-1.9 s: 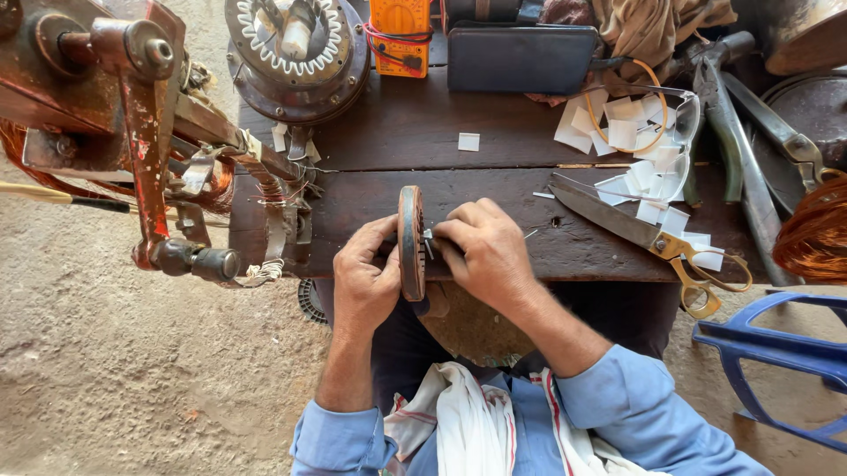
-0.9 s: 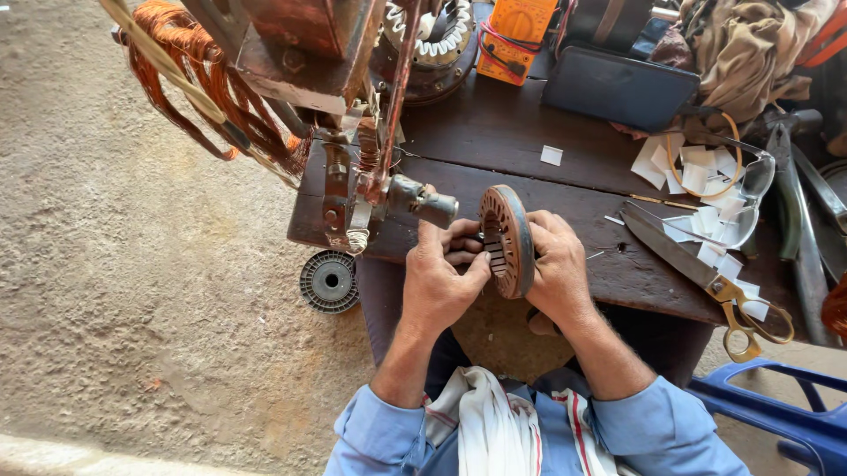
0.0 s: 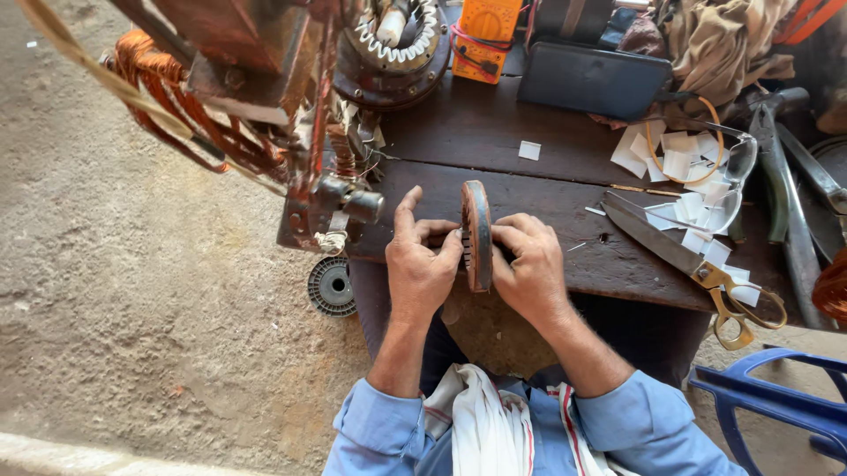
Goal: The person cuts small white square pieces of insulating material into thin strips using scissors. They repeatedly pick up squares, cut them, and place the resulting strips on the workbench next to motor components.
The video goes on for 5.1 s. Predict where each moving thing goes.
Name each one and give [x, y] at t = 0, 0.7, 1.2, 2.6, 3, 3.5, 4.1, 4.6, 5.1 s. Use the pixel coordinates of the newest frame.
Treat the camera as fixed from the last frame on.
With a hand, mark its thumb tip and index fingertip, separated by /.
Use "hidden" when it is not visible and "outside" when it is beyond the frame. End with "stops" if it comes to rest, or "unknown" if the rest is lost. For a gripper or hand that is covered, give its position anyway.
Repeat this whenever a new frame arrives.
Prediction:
round slotted metal stator core: [476, 237] [461, 234] [455, 238] [544, 260] [544, 261] [559, 293] [575, 346] [503, 256] [498, 242]
folded white insulation slot liner: hidden hidden hidden [523, 217] [523, 219] [538, 252] [562, 292] [518, 267] [482, 248]
left hand: [454, 233]/[417, 188] [446, 232]/[434, 195] [446, 264]/[423, 215] [523, 309]/[542, 281] [519, 314]/[550, 289] [538, 341]/[560, 316] [566, 404]/[587, 382] [491, 296]/[479, 264] [524, 297]/[493, 256]
right hand: [489, 246]/[486, 235] [472, 248]/[471, 233] [468, 243]/[470, 229] [546, 241]/[550, 196] [543, 235]/[547, 199] [557, 257]/[545, 218] [559, 311]/[556, 275] [526, 264]/[540, 219] [504, 237]/[504, 224]

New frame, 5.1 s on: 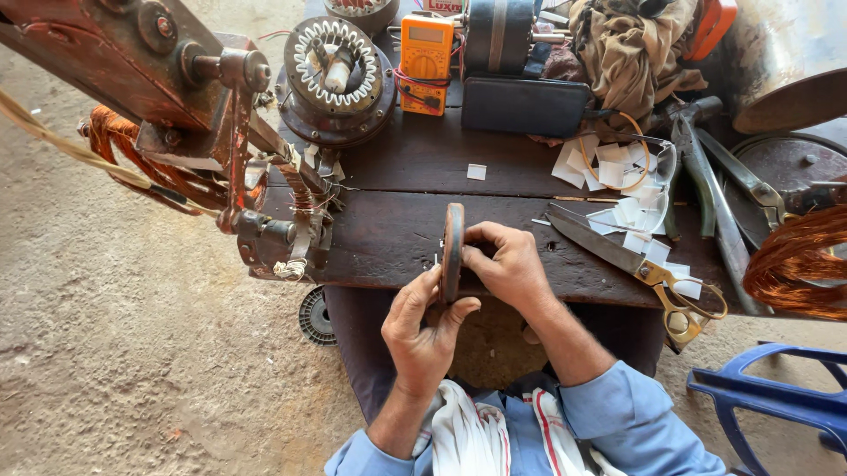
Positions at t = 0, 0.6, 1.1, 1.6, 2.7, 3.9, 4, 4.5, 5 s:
round slotted metal stator core: [451, 253] [458, 246] [455, 247] [454, 243] [455, 244] [447, 239] [447, 236] [440, 237] [403, 230]
folded white insulation slot liner: [437, 259] [436, 258] hidden hidden [437, 242] hidden hidden hidden hidden
left hand: [475, 301]/[442, 265] [432, 253]/[422, 219] [439, 249]/[429, 205] [436, 244]/[409, 202] [429, 243]/[398, 209] [430, 237]/[414, 217] [429, 236]/[422, 221] [453, 277]/[429, 232] [409, 266]/[381, 227]
right hand: [460, 248]/[461, 236] [449, 250]/[451, 235] [449, 248]/[450, 231] [449, 243]/[450, 229] [446, 244]/[455, 211] [444, 237]/[455, 207] [454, 238]/[456, 212] [449, 290]/[473, 202] [388, 278]/[420, 169]

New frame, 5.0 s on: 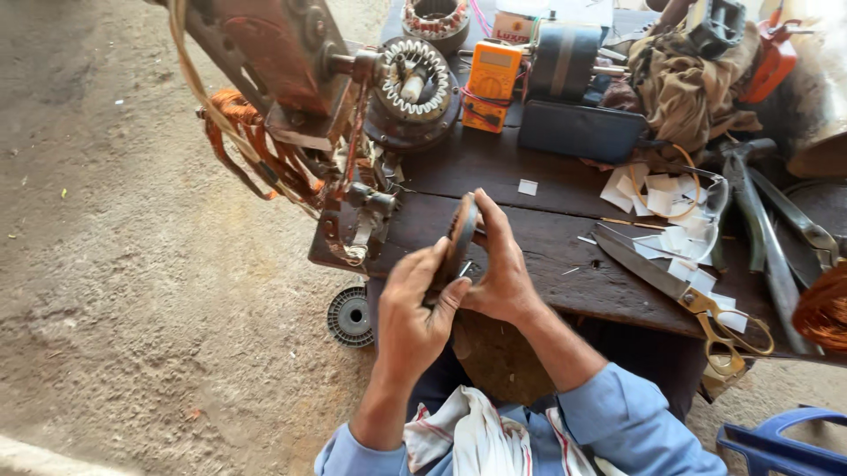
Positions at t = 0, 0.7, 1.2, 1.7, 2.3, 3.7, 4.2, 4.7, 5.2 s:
round slotted metal stator core: [458, 245] [361, 204] [355, 208] [352, 208] [348, 204] stops
left hand: [461, 280]/[439, 239] [333, 214]/[324, 164] [318, 178]/[333, 169] [314, 186]/[330, 176] [319, 199]/[323, 177] [340, 230]/[304, 169] [328, 227]/[293, 169] [322, 230]/[280, 171] [577, 325]/[585, 305]
right hand: [434, 290]/[480, 188] [353, 262]/[379, 136] [351, 273]/[375, 138] [350, 273]/[374, 136] [337, 273]/[363, 129] [338, 269]/[350, 134] [423, 263]/[440, 199] [416, 307]/[416, 279] [685, 352]/[691, 338]

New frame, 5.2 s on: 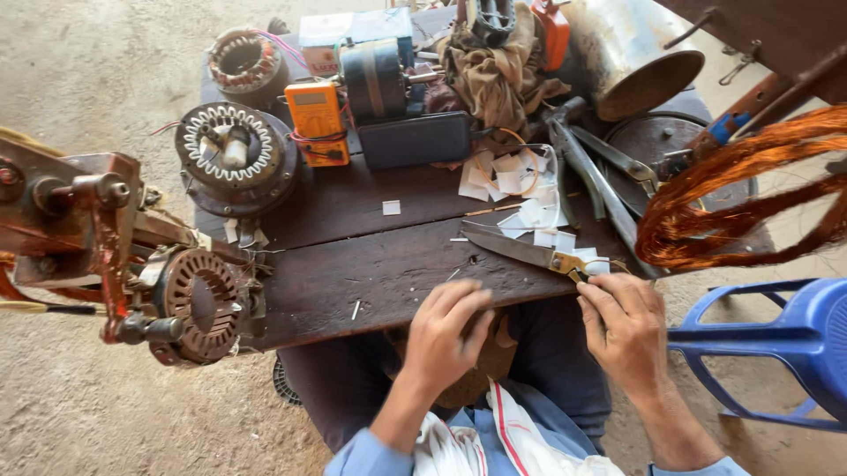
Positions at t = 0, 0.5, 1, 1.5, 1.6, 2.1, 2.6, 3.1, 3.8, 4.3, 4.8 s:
large brass-handled scissors: [556, 262] [556, 262] [556, 262] [556, 262] [556, 262] [556, 262] [556, 262] [556, 262] [551, 253] [516, 273] [521, 316]
clear-framed eyeglasses: [549, 189] [542, 185] [523, 234] [500, 386] [507, 400] hidden hidden hidden hidden hidden hidden
left hand: [485, 313]/[483, 294] [505, 231]/[513, 220] [497, 305]/[464, 261] [429, 456]/[426, 412] outside/[424, 435] outside/[438, 453] outside/[460, 457] [467, 373]/[452, 339] [529, 269]/[535, 247] [503, 275]/[505, 256] [570, 264]/[576, 249]
right hand: [583, 299]/[582, 285] [588, 292]/[584, 269] [562, 277]/[562, 251] [664, 423]/[613, 402] [681, 429]/[639, 423] [709, 453]/[684, 454] outside/[723, 470] [684, 460]/[689, 448] [603, 295]/[596, 274] [558, 296]/[554, 283] [548, 357]/[556, 327]

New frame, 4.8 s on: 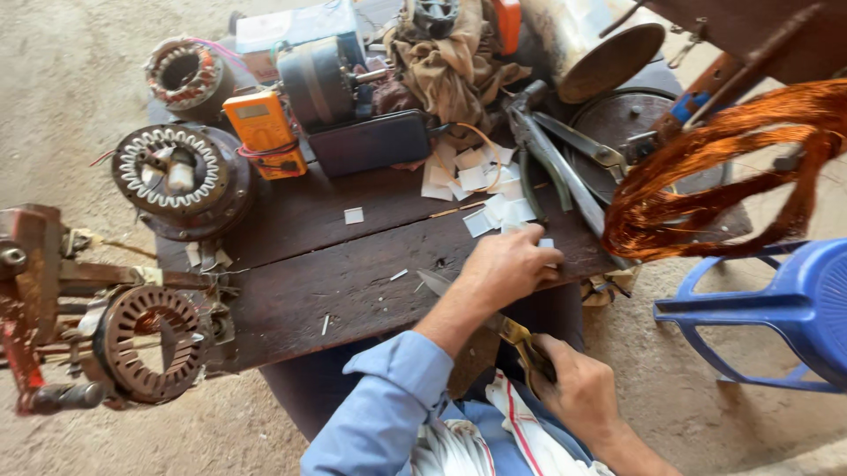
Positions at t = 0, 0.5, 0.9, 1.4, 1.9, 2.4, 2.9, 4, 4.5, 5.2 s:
large brass-handled scissors: [504, 327] [503, 339] [479, 337] [480, 333] [470, 343] [459, 342] [459, 345] [471, 343] [485, 338] [475, 334]
small white insulation square: hidden [394, 245] [404, 247] [405, 239] [396, 278] [390, 287] [390, 289] [333, 302] stops
small white insulation square: hidden hidden hidden hidden [410, 241] [410, 241] [410, 241] [410, 241] [416, 241] [396, 261]
left hand: [549, 272]/[554, 255] [406, 273]/[388, 235] [417, 254]/[403, 233] [422, 252]/[417, 231] [400, 278]/[396, 259] [396, 285]/[393, 271] [397, 289]/[393, 275] [339, 295]/[328, 286] [425, 255]/[411, 233] [396, 266]/[399, 259]
right hand: [533, 366]/[539, 337] [514, 397]/[519, 373] [502, 393]/[485, 387] [499, 387]/[485, 382] [485, 400]/[478, 385] [467, 390]/[474, 384] [463, 392]/[471, 391] [478, 387]/[484, 393] [490, 382]/[486, 384] [483, 383]/[490, 378]

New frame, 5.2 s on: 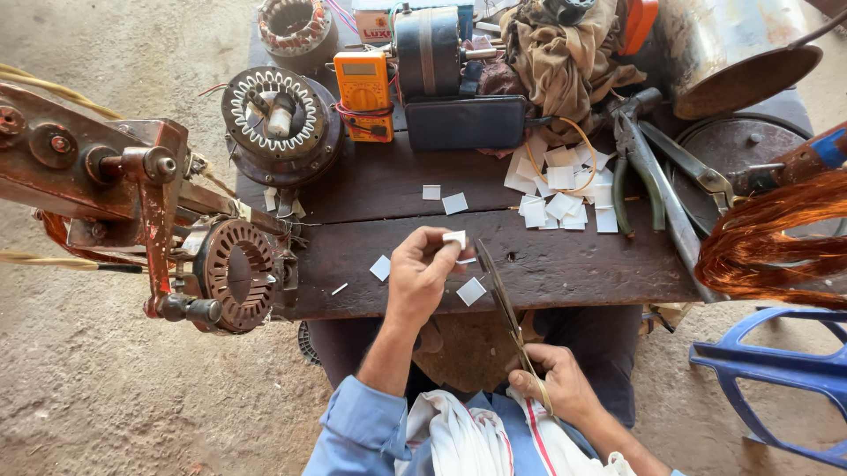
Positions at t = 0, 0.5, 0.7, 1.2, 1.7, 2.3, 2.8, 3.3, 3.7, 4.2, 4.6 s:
small white insulation square: [455, 239] [470, 236] [466, 241] [467, 253] [469, 258] [471, 265] [438, 269] [405, 272] stops
small white insulation square: [471, 291] [471, 291] [471, 291] [471, 291] [471, 291] [471, 291] [471, 291] [481, 304] [478, 258] [479, 265] [481, 266]
left hand: [452, 245]/[457, 238] [469, 236]/[477, 235] [462, 244]/[467, 227] [466, 254]/[467, 240] [471, 261]/[471, 246] [468, 266]/[471, 252] [475, 275]/[454, 233] [470, 309]/[474, 300] [479, 259]/[478, 246] [482, 266]/[481, 253] [480, 266]/[481, 254]

